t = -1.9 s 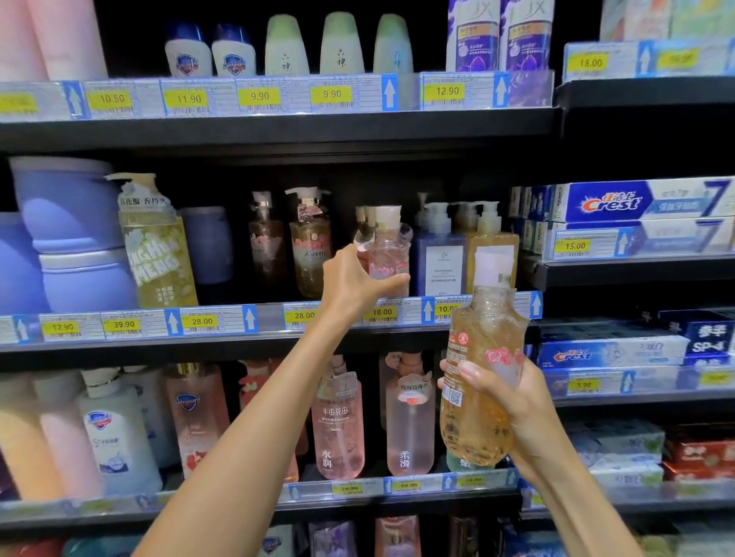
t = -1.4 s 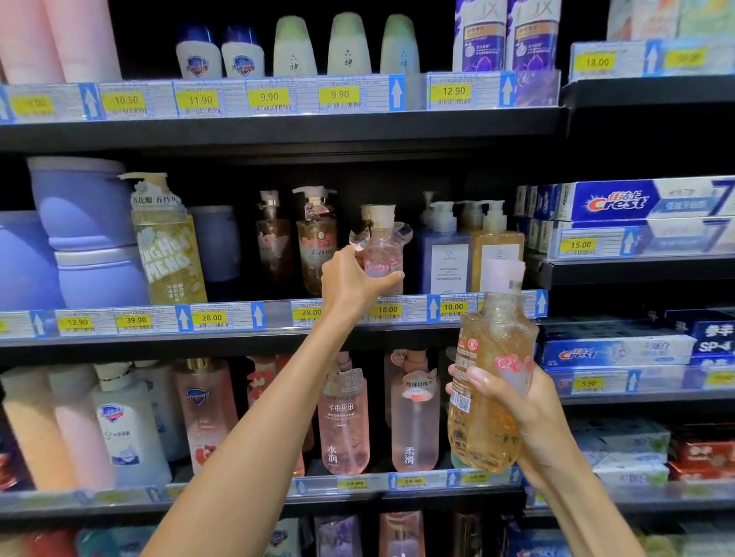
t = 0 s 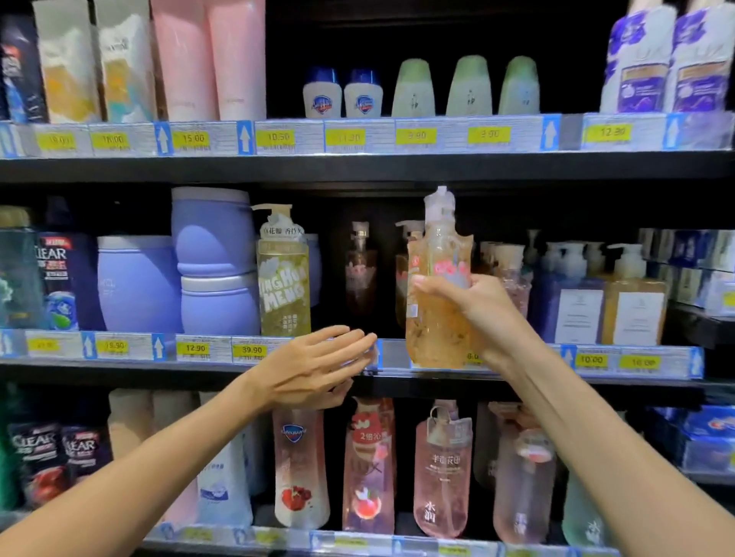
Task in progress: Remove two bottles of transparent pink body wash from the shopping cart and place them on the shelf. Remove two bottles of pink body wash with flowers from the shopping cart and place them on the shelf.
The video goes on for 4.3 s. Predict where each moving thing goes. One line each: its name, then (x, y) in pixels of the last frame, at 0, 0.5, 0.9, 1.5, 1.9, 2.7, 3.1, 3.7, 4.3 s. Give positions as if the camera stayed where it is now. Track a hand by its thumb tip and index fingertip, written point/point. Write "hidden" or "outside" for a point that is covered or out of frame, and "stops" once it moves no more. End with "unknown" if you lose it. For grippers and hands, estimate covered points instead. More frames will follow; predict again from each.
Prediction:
clear amber pump bottle: (439, 293) (431, 274) (435, 278) (418, 284) stops
left hand: (354, 373)/(372, 350) (354, 374)/(372, 351) (372, 377)/(388, 358) (391, 375)/(409, 352) (392, 374)/(410, 351) (393, 369)/(405, 350) (562, 474)/(568, 443) outside unknown
right hand: (411, 283)/(417, 287) (400, 272)/(419, 273) (402, 286)/(426, 279) (397, 311)/(438, 305) (395, 309)/(432, 296) (430, 313)/(437, 289) outside/(642, 517) unknown

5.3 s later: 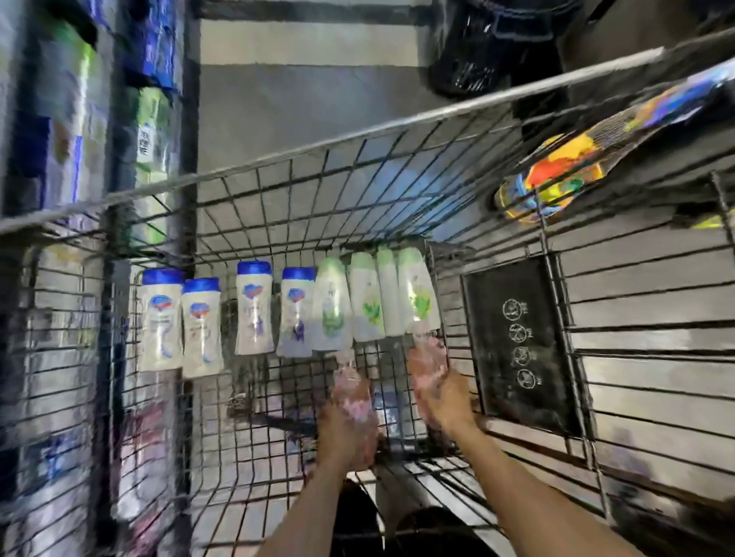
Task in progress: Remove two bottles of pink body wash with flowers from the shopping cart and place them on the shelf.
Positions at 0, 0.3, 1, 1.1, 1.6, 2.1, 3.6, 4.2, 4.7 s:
pink floral pump bottle: (353, 413) (346, 416) (295, 407) (285, 412) hidden hidden hidden hidden hidden
pink floral pump bottle: (430, 377) (427, 374) (405, 397) (394, 395) outside hidden hidden hidden hidden
left hand: (354, 416)/(344, 411) (373, 420)/(346, 424) (323, 403)/(303, 391) (311, 403)/(291, 390) unknown
right hand: (424, 372)/(431, 370) (426, 377)/(450, 369) (381, 397)/(397, 392) (367, 392)/(375, 386) unknown

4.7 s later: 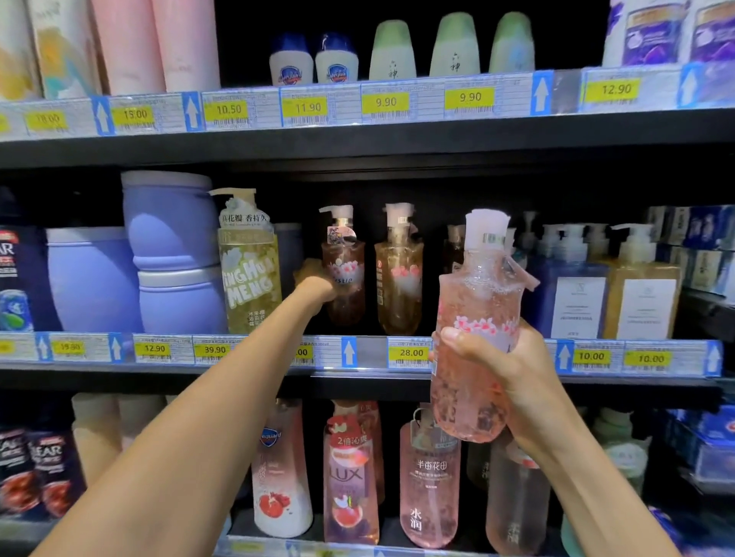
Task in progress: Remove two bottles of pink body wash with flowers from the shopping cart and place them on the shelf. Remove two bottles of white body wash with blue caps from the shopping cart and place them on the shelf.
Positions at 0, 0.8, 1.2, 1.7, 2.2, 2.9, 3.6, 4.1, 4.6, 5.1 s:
pink floral pump bottle: (343, 276) (317, 266) (317, 266) hidden hidden hidden hidden hidden hidden hidden
pink floral pump bottle: (475, 341) (420, 285) (344, 264) (330, 275) (327, 273) (333, 275) stops
left hand: (363, 280)/(332, 270) (315, 349)/(329, 313) (308, 376)/(327, 351) (308, 376)/(327, 351) (308, 376)/(327, 351) (309, 375)/(326, 346) outside unknown
right hand: (449, 343)/(442, 323) (379, 301)/(402, 249) (307, 283)/(351, 256) (310, 303)/(355, 296) (304, 310)/(332, 311) (320, 287)/(351, 289) outside unknown

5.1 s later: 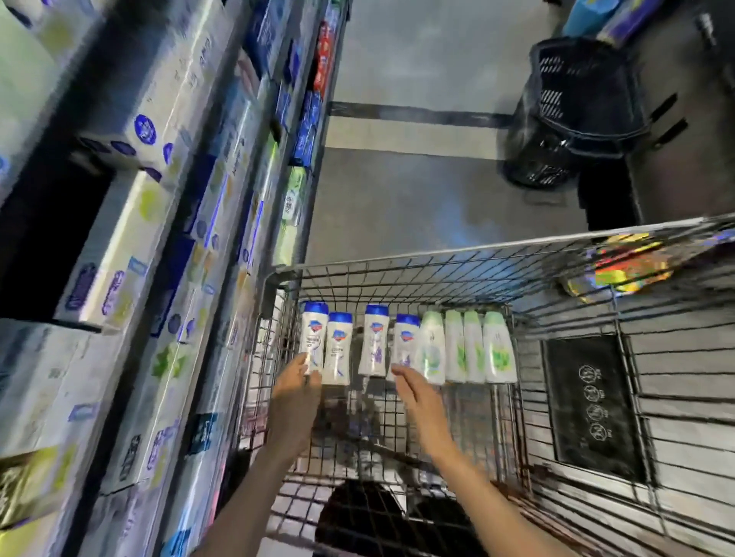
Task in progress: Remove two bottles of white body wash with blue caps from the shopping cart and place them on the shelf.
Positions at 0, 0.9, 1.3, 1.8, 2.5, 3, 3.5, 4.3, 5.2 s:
white Safeguard bottle with blue cap: (312, 336) (314, 335) (323, 343) (334, 354) (291, 407) hidden hidden hidden hidden
white Safeguard bottle with blue cap: (338, 348) (343, 351) (363, 357) (386, 363) (373, 440) hidden hidden hidden hidden
left hand: (313, 370)/(309, 353) (318, 357)/(300, 342) (341, 362)/(308, 354) (348, 371)/(326, 361) (326, 431)/(298, 403) unknown
right hand: (394, 376)/(388, 364) (331, 353)/(346, 359) (348, 358)/(353, 353) (371, 362)/(375, 358) (337, 485)/(352, 407) unknown

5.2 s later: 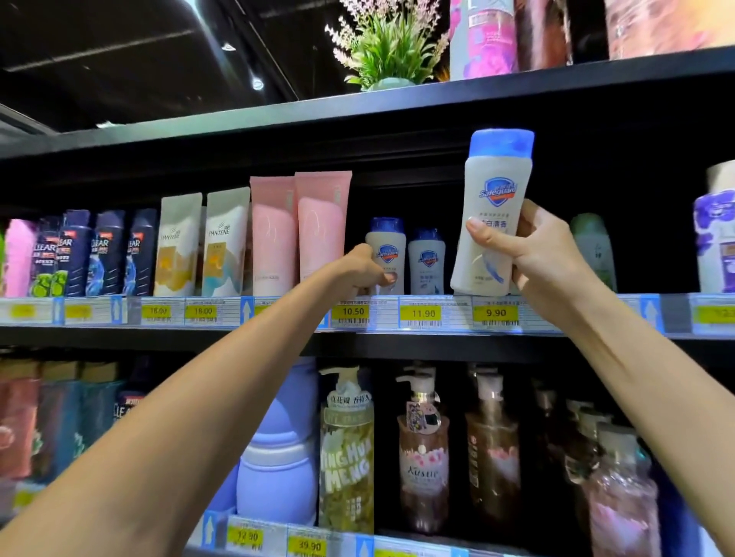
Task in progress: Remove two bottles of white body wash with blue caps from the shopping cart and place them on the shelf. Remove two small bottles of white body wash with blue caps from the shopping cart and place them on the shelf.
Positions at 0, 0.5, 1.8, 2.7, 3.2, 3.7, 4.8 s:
white Safeguard bottle with blue cap: (491, 212) (522, 187) (393, 245) (375, 249) (375, 249) hidden hidden
left hand: (396, 281)/(386, 272) (397, 278)/(388, 270) (362, 339)/(378, 318) (363, 337)/(375, 318) (417, 518)/(429, 476) outside unknown
right hand: (471, 222)/(478, 202) (500, 196)/(507, 176) (368, 265)/(382, 261) (374, 281)/(390, 272) (560, 544)/(548, 507) unknown

